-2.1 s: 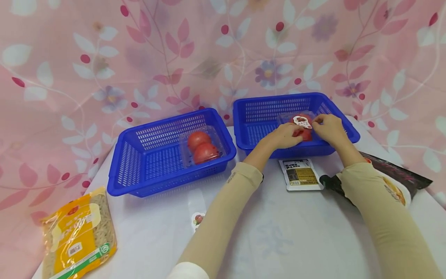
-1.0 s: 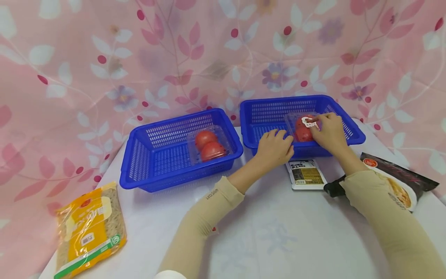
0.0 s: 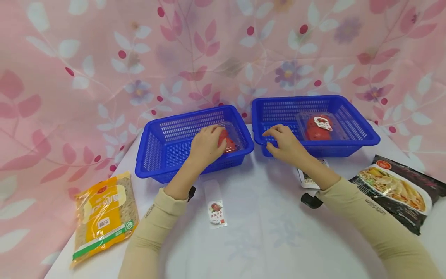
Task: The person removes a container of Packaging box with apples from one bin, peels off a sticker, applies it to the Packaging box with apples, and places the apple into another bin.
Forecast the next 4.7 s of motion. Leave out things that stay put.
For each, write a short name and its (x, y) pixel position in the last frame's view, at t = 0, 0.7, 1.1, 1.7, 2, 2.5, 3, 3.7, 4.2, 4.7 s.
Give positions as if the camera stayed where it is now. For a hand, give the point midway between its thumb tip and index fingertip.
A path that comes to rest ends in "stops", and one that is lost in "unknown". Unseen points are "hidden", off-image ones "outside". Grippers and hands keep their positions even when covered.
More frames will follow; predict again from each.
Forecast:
clear plastic box of red fruit: (225, 139) (225, 139) (216, 140) (216, 140) (212, 141) (211, 142) (211, 141) (211, 133) (213, 126) (221, 127)
left hand: (223, 135) (193, 137) (196, 142) (206, 141) (203, 141) (201, 141) (201, 140) (201, 132) (202, 124) (209, 124)
right hand: (265, 141) (232, 141) (227, 135) (225, 137) (220, 140) (219, 139) (218, 138) (217, 129) (221, 121) (231, 121)

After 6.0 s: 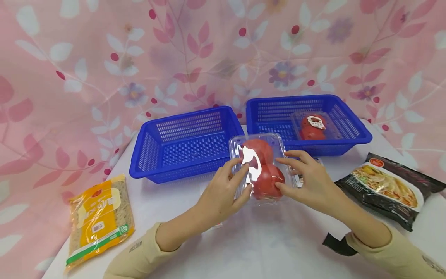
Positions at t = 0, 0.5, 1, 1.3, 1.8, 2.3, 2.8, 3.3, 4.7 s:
clear plastic box of red fruit: (261, 167) (262, 185) (261, 195) stops
white sticker backing strip: (206, 189) (206, 189) (206, 189) (206, 189) (206, 189) (206, 189) (206, 189) (206, 189) (218, 206)
left hand: (249, 176) (250, 192) (249, 199) (249, 200) (249, 200) (243, 203) (218, 204) (213, 204) (215, 213)
right hand: (277, 175) (277, 192) (274, 200) (272, 200) (273, 199) (273, 199) (271, 193) (257, 201) (251, 211)

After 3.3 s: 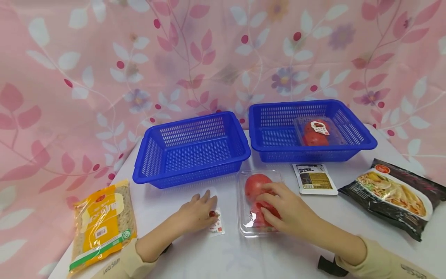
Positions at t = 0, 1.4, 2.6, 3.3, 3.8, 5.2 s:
white fruit label sticker: (215, 222) (215, 221) (229, 203) (243, 221) (242, 221) (242, 229)
white sticker backing strip: (214, 211) (216, 215) (227, 196) (242, 213) (240, 213) (241, 217)
left hand: (215, 209) (217, 219) (230, 195) (246, 206) (244, 208) (244, 217)
right hand: (259, 207) (253, 218) (249, 213) (244, 208) (242, 212) (242, 217)

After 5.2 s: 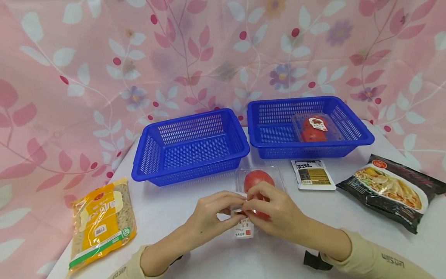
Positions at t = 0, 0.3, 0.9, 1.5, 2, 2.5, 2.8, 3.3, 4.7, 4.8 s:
white fruit label sticker: (243, 225) (245, 226) (244, 228) (244, 218) (247, 209) (249, 205) (251, 204) (253, 202) (262, 192) (263, 193)
white sticker backing strip: (241, 213) (242, 208) (242, 201) (234, 192) (230, 195) (230, 199) (225, 201) (216, 212) (212, 234) (212, 234)
left hand: (244, 213) (245, 215) (244, 218) (237, 212) (233, 213) (229, 209) (224, 209) (217, 222) (247, 202) (250, 200)
right hand: (242, 213) (242, 214) (244, 215) (246, 214) (251, 205) (252, 199) (254, 198) (255, 195) (265, 183) (265, 182)

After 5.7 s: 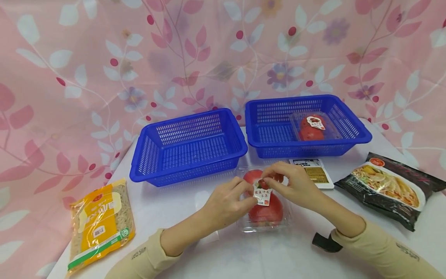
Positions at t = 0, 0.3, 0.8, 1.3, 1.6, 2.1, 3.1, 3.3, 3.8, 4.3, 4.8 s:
right hand: (263, 181) (261, 178) (261, 178) (260, 180) (259, 180) (258, 181) (261, 190) (262, 193) (263, 196) stops

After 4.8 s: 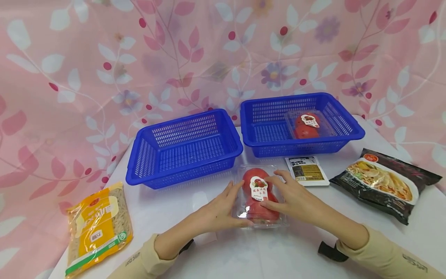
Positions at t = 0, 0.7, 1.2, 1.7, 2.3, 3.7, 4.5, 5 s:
clear plastic box of red fruit: (260, 197) (261, 196) (262, 189) (264, 180) (264, 159) (270, 120) (269, 118) (269, 124)
white fruit label sticker: (259, 188) (259, 189) (262, 183) (264, 173) (264, 151) (271, 112) (269, 108) (271, 117)
left hand: (247, 201) (251, 203) (253, 196) (255, 187) (255, 167) (263, 123) (262, 117) (266, 125)
right hand: (261, 194) (262, 194) (265, 188) (269, 178) (269, 156) (276, 116) (272, 111) (274, 120)

